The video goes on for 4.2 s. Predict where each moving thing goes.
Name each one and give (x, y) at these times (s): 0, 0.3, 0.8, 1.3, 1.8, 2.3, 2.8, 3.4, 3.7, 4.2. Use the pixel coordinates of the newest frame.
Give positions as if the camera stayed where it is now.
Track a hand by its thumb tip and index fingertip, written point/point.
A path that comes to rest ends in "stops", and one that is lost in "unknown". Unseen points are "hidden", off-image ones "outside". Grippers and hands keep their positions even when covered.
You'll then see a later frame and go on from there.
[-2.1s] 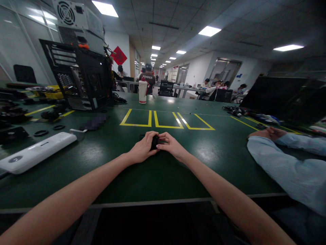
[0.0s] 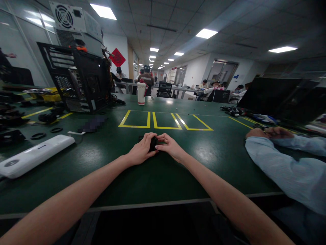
left hand: (157, 152)/(158, 136) (157, 152)/(158, 136) (157, 152)/(158, 136) (157, 151)/(158, 135) (157, 151)/(158, 136) (157, 151)/(158, 136) (158, 152)/(158, 136) (157, 151)/(158, 136) (156, 151)/(158, 136) (157, 142)/(154, 132)
right hand: (157, 147)/(157, 139) (158, 142)/(156, 137) (157, 142)/(157, 136) (158, 142)/(156, 138) (157, 144)/(157, 137) (157, 143)/(157, 138) (157, 144)/(158, 137) (158, 145)/(158, 137) (158, 150)/(160, 141) (166, 142)/(167, 137)

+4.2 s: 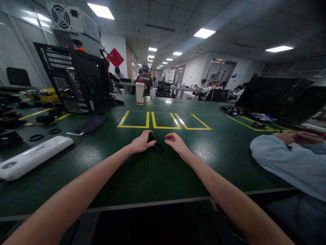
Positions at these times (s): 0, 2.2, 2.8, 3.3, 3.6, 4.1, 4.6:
black round plastic housing: (151, 139) (80, 167) (149, 139) (152, 139) stops
left hand: (156, 142)/(153, 132) (93, 165)/(98, 149) (154, 145)/(149, 130) (156, 147)/(157, 130) (157, 149)/(158, 132) stops
right hand: (165, 142)/(166, 137) (179, 174)/(174, 167) (153, 141)/(152, 135) (158, 142)/(157, 134) (157, 145)/(156, 137) stops

